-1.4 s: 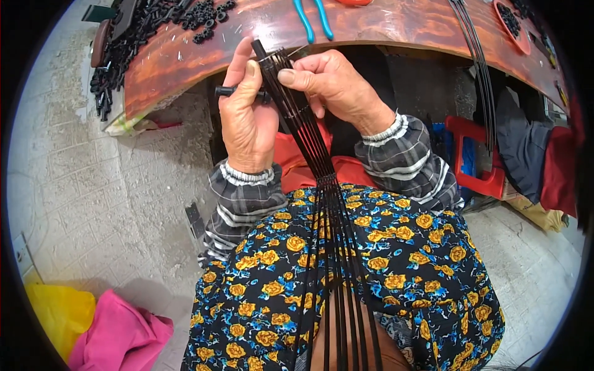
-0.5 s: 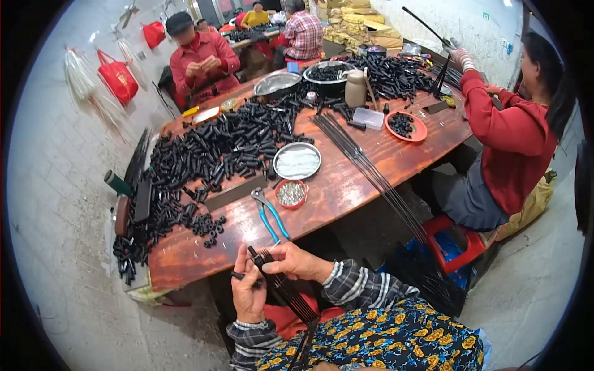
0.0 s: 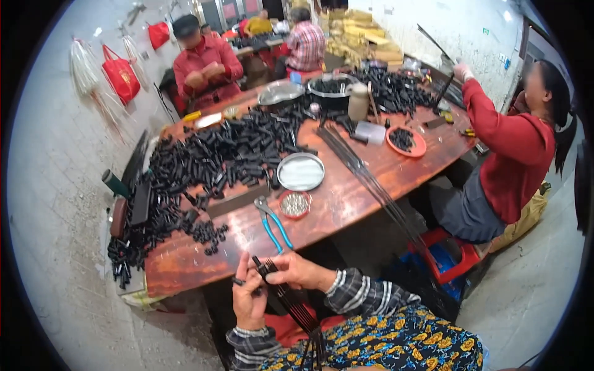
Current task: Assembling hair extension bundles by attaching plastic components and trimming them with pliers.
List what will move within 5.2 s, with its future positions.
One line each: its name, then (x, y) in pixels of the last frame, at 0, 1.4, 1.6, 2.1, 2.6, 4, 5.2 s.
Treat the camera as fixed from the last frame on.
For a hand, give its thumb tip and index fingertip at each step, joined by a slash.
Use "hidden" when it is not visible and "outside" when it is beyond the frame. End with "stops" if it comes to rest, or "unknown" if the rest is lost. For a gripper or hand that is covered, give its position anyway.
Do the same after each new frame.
black plastic runner sleeve: (244, 284) (235, 255) (242, 256) (241, 257) (244, 254) (246, 255) (246, 259)
left hand: (259, 279)/(247, 255) (223, 245)/(230, 236) (232, 246)/(234, 237) (233, 253)/(234, 239) (238, 252)/(238, 238) (239, 254)/(240, 236) (257, 272)/(242, 236)
right hand: (267, 281)/(253, 266) (263, 284)/(257, 281) (264, 282)/(258, 279) (263, 279)/(258, 278) stops

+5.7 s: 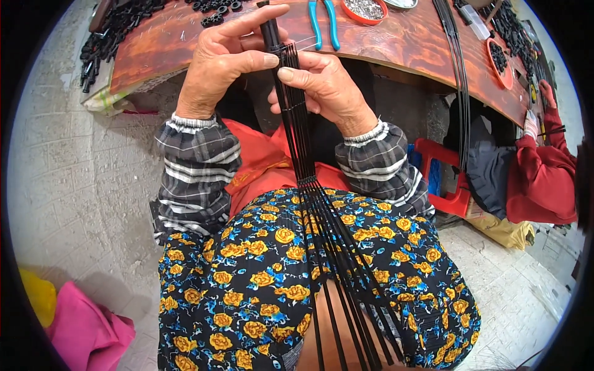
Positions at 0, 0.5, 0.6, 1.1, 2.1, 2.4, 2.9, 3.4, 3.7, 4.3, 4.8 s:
black umbrella rib bundle: (299, 136) (307, 138) (305, 139) (305, 145) (291, 103) (305, 94) (267, 79) (262, 113) (267, 101) (265, 95) (267, 93)
black plastic runner sleeve: (271, 34) (272, 37) (270, 37) (270, 46) (262, 35) (268, 28) (246, 15) (238, 29) (241, 18) (240, 21) (247, 22)
left hand: (270, 59)/(278, 11) (266, 69)/outside (265, 71)/outside (253, 79)/(263, 13) (304, 273)/(355, 154) (340, 173)/(344, 166) (257, 38)/(247, 30) (265, 42)/(254, 29) (257, 39)/(247, 24) (240, 38)/(234, 21) (250, 41)/(247, 26)
right hand: (283, 71)/(272, 68) (281, 76)/(267, 68) (278, 78)/(264, 70) (277, 89)/(259, 75) (277, 72)/(260, 63) (279, 66)/(262, 48) (261, 64)/(249, 33) (249, 75)/(247, 37) (257, 65)/(271, 63) (263, 63)/(279, 77) (262, 58)/(275, 73)

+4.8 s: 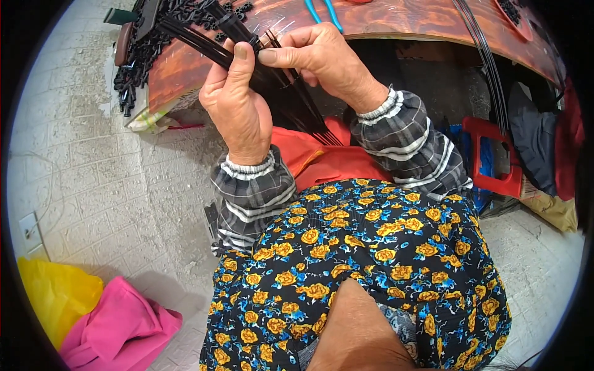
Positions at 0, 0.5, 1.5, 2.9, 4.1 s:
black umbrella rib bundle: (275, 87) (280, 77) (276, 82) (256, 87) (256, 98)
black plastic runner sleeve: (238, 32) (240, 15) (240, 21) (223, 45) (228, 69)
left hand: (244, 46)/(239, 35) (247, 29)/(242, 23) (244, 31)/(243, 24) (212, 55)/(234, 41) (203, 85)/(248, 56)
right hand: (262, 58)/(280, 68) (265, 44)/(276, 53) (260, 48)/(273, 56) (249, 67)/(265, 70) (257, 92)/(256, 82)

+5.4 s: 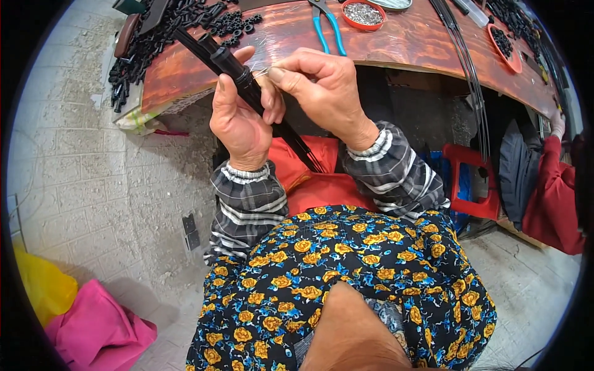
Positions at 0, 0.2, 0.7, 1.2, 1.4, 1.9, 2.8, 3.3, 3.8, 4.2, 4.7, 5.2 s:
black umbrella rib bundle: (255, 104) (252, 103) (256, 99) (233, 106) (234, 104) (243, 106) (253, 115) (256, 107) (265, 108) (263, 102) (269, 100) (277, 94)
black plastic runner sleeve: (232, 68) (233, 70) (238, 68) (208, 77) (213, 74) (217, 71) (228, 81) (236, 75) (249, 80) (248, 71) (256, 71) (266, 64)
blue-handled pliers: (324, 22) (324, 22) (324, 22) (320, 19) (316, 40) (307, 81) (309, 81) (308, 76) (332, 89) (322, 68) (330, 73) (338, 69)
left hand: (212, 77)/(253, 49) (212, 78)/(253, 49) (215, 80)/(254, 50) (195, 85)/(231, 55) (195, 86)/(234, 59) (188, 80)/(252, 55) (211, 103)/(262, 61) (197, 82)/(283, 62) (225, 91)/(287, 62) (295, 91)/(289, 61) (307, 91)/(300, 63) (318, 84)/(310, 57)
right hand: (273, 78)/(272, 83) (278, 70)/(276, 61) (270, 71)/(268, 78) (328, 46)/(335, 40) (328, 66)/(328, 32) (327, 96)/(304, 70) (329, 101)/(312, 73) (326, 85)/(312, 71) (366, 136)/(351, 118) (354, 77)/(356, 59) (365, 84)/(341, 51) (355, 88)/(335, 38)

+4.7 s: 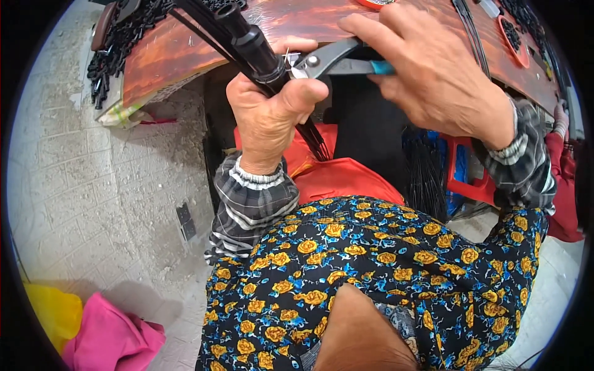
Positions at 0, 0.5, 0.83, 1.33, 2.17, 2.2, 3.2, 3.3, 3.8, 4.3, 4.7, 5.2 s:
black umbrella rib bundle: (275, 89) (285, 82) (294, 84) (292, 90) (290, 80) (289, 80) (282, 76) (271, 79) (273, 85) (269, 82) (261, 88) (259, 86)
black plastic runner sleeve: (258, 54) (272, 45) (284, 46) (277, 51) (270, 39) (269, 39) (255, 37) (244, 40) (246, 47) (242, 44) (236, 53) (237, 49)
blue-handled pliers: (351, 58) (362, 56) (373, 76) (362, 78) (358, 62) (355, 62) (347, 51) (334, 58) (326, 25) (298, 29) (331, 62) (313, 49)
left hand: (325, 81)/(311, 44) (338, 73)/(325, 38) (347, 90)/(336, 41) (213, 55)/(334, 49) (216, 40)/(325, 40) (212, 42)/(326, 42) (212, 35)/(313, 24) (204, 40)/(300, 23) (204, 63)/(266, 15) (211, 56)/(267, 18) (206, 69)/(270, 18) (206, 68)/(273, 19)
right hand: (387, 73)/(363, 34) (377, 77)/(356, 18) (397, 118)/(401, 109) (401, 114)/(392, 94) (384, 69)/(379, 45) (380, 69)/(380, 49) (384, 48)/(388, 44) (369, 61)/(372, 54) (282, 72)/(282, 62) (280, 64)/(273, 60) (365, 67)/(336, 29) (364, 55)/(321, 10)

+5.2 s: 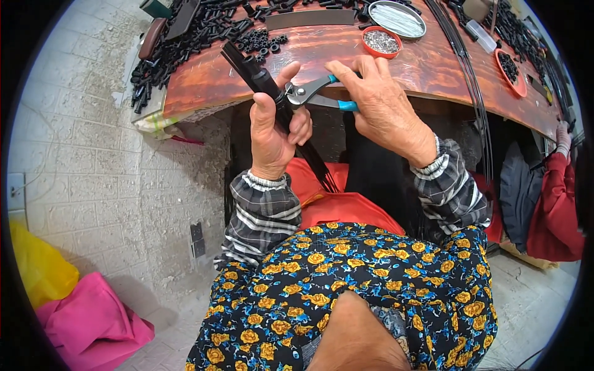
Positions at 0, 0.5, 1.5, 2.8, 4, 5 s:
black umbrella rib bundle: (283, 117) (284, 114) (289, 110) (304, 113) (305, 115) (297, 110)
black plastic runner sleeve: (269, 87) (269, 83) (274, 79) (301, 92) (298, 90) (285, 80)
blue-handled pliers: (325, 92) (323, 92) (334, 86) (368, 117) (360, 116) (343, 102)
left hand: (247, 97)/(297, 66) (245, 90)/(299, 63) (250, 84)/(308, 67) (330, 117)/(337, 95) (257, 85)/(342, 90) (245, 80)/(318, 75)
right hand: (366, 98)/(332, 61) (358, 103)/(332, 66) (366, 91)/(347, 61) (393, 142)/(379, 121) (398, 158)/(383, 149) (370, 124)/(357, 93)

